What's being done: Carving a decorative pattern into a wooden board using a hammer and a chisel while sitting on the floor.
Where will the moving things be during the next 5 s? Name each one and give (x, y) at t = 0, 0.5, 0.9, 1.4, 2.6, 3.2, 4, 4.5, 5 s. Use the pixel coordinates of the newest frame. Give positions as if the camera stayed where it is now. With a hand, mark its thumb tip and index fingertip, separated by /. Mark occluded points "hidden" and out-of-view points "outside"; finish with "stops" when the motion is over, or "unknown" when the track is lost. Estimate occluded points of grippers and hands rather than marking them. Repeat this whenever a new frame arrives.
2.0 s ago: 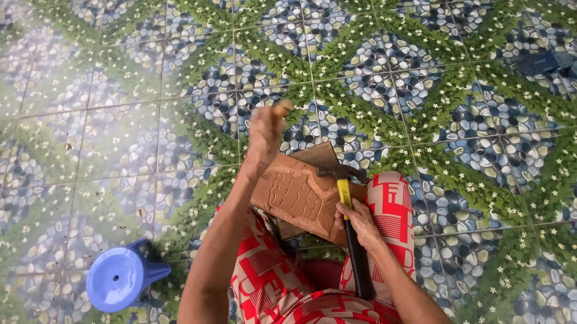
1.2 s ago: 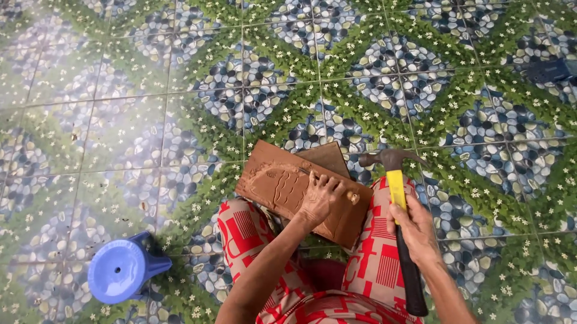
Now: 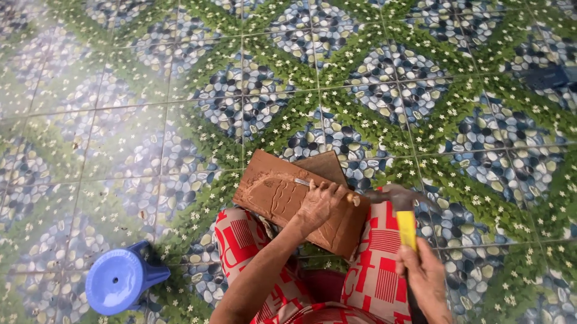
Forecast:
claw hammer with yellow and black handle: (410, 257) (413, 264) (396, 257) (402, 207) (287, 113) (285, 120) (272, 116) (256, 128) (251, 143)
wooden-handled chisel: (326, 191) (321, 191) (315, 189) (297, 157) (275, 159) (272, 163) (261, 176) (264, 175) (266, 177)
left hand: (330, 201)/(343, 190) (321, 207)/(337, 191) (317, 200)/(331, 189) (313, 162)/(309, 154) (280, 154)/(272, 154) (282, 154)/(274, 156) (257, 166)/(251, 168) (260, 167)/(255, 166) (262, 168)/(252, 165)
right hand: (405, 250)/(399, 246) (408, 256)/(401, 244) (390, 249)/(383, 243) (386, 196)/(388, 210) (255, 122)/(259, 116) (263, 133)/(261, 130) (244, 127)/(248, 124) (227, 139)/(229, 137) (227, 157)/(230, 157)

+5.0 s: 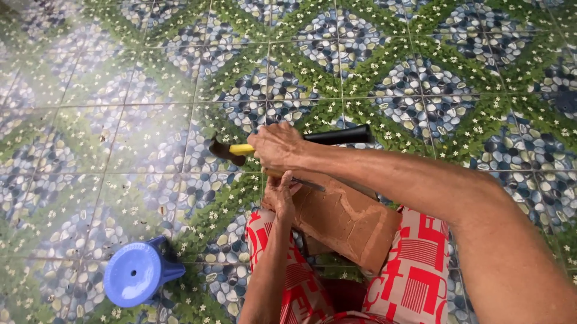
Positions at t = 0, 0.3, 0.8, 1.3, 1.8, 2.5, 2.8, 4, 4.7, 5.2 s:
claw hammer with yellow and black handle: (287, 143) (283, 143) (289, 146) (295, 139) (292, 142) (312, 141) (382, 156) (438, 201) (437, 202) (440, 212)
wooden-handled chisel: (293, 179) (292, 178) (296, 179) (296, 175) (295, 176) (291, 180) (272, 170) (315, 140) (369, 202) (360, 203)
left hand: (290, 169)/(279, 166) (291, 170)/(282, 166) (296, 167)/(288, 163) (295, 166)/(287, 163) (295, 168)/(286, 163) (286, 169)/(277, 168) (283, 166)/(281, 166) (326, 145)/(318, 135) (378, 209)/(382, 201) (378, 218)/(378, 209)
right hand: (261, 155)/(265, 155) (259, 158)/(262, 156) (266, 156)/(269, 154) (273, 151)/(275, 155) (268, 160)/(271, 155) (286, 149)/(285, 146) (351, 162)/(353, 158) (414, 178)/(417, 188) (413, 176)/(418, 191) (420, 191)/(423, 206)

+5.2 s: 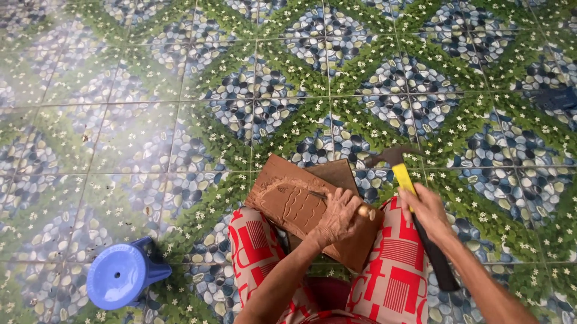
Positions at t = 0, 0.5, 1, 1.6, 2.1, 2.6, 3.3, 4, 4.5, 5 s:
claw hammer with yellow and black handle: (417, 212) (425, 262) (404, 272) (410, 278) (396, 275) (426, 267) (434, 267) (449, 269) (441, 240) (371, 167)
wooden-handled chisel: (342, 202) (338, 200) (333, 203) (332, 206) (329, 208) (334, 195) (325, 192) (309, 177) (320, 163) (285, 160)
left hand: (360, 218)/(359, 209) (354, 208)/(352, 204) (349, 216)/(347, 208) (353, 222)/(346, 214) (346, 230)/(345, 218) (348, 198)/(345, 198) (349, 196)/(341, 196) (329, 173)/(330, 169) (320, 142)/(344, 146) (287, 148)/(283, 147)
right hand: (399, 190)/(402, 206) (420, 258)/(412, 249) (396, 269)/(392, 265) (402, 280)/(398, 278) (391, 275)/(387, 277) (421, 267)/(413, 260) (428, 262)/(422, 256) (444, 262)/(437, 258) (437, 220)/(429, 224) (348, 155)/(350, 161)

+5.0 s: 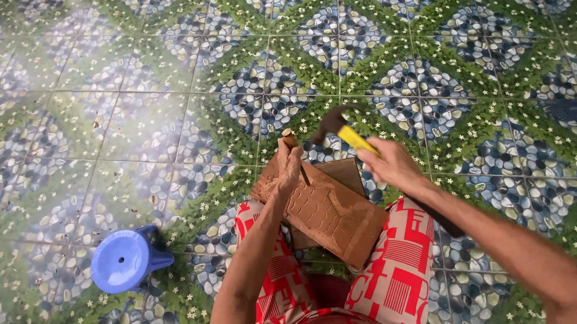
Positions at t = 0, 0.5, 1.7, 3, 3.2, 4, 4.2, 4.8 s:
claw hammer with yellow and black handle: (383, 167) (342, 123) (300, 131) (306, 133) (309, 132) (368, 131) (369, 135) (404, 169)
wooden-handled chisel: (296, 157) (291, 157) (289, 166) (293, 168) (288, 168) (277, 170) (276, 168) (269, 166)
left hand: (298, 145)/(295, 143) (293, 146)/(285, 144) (290, 156)/(279, 156) (293, 160)/(281, 162) (290, 159)/(278, 162) (264, 161)/(263, 164) (263, 160)/(263, 165) (261, 159)/(257, 154)
right hand: (362, 154)/(363, 160) (318, 121)/(326, 128) (275, 144)/(276, 143) (277, 144)/(281, 145) (280, 142)/(283, 141) (330, 133)/(334, 134) (328, 137)/(336, 137) (368, 166)/(371, 167)

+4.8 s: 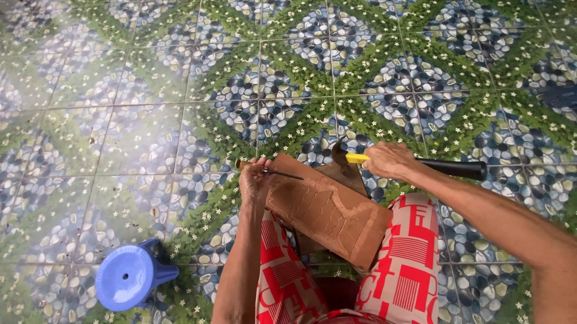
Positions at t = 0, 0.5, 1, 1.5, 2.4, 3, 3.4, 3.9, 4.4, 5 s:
claw hammer with yellow and black handle: (404, 165) (405, 171) (405, 171) (397, 162) (283, 140) (276, 134) (280, 131) (274, 125) (276, 129) (315, 129)
wooden-handled chisel: (269, 171) (277, 163) (286, 167) (284, 169) (284, 176) (287, 175) (287, 174) (287, 173) (288, 172) (292, 169)
left hand: (260, 165)/(256, 160) (273, 151)/(266, 151) (287, 156)/(283, 153) (286, 164)/(282, 160) (284, 170)/(281, 161) (284, 171)/(281, 162) (284, 171)/(282, 165) (287, 169)/(284, 164) (289, 167)/(287, 165) (299, 165)/(300, 162)
right hand: (368, 165)/(371, 165) (370, 171)/(369, 167) (372, 171)/(372, 169) (362, 165)/(368, 164) (256, 148)/(262, 153) (251, 145)/(254, 150) (253, 141)/(256, 146) (250, 136)/(251, 138) (253, 138)/(250, 138) (281, 145)/(289, 144)

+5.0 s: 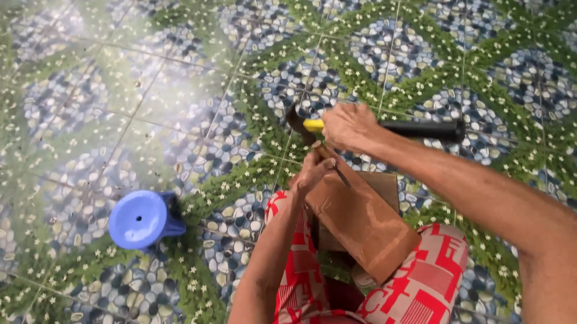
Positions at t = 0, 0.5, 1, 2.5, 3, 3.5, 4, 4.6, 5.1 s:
claw hammer with yellow and black handle: (370, 128) (371, 114) (392, 122) (422, 237) (411, 240) (423, 254) (451, 261) (449, 262) (450, 274)
wooden-handled chisel: (330, 162) (332, 160) (332, 160) (290, 167) (300, 164) (334, 144) (383, 187) (394, 198) (383, 204)
left hand: (338, 159)/(339, 157) (339, 158)/(338, 152) (338, 157)/(337, 153) (298, 174)/(289, 172) (304, 172)/(300, 162) (332, 149)/(327, 154) (399, 193)/(399, 191) (413, 207)/(418, 200) (398, 220)/(399, 206)
right hand: (331, 135)/(338, 136) (333, 119)/(338, 124) (347, 117)/(357, 125) (408, 222)/(412, 216) (393, 225)/(397, 217) (412, 231)/(417, 232) (450, 236)/(444, 227) (439, 242)/(433, 232) (441, 261)/(433, 250)

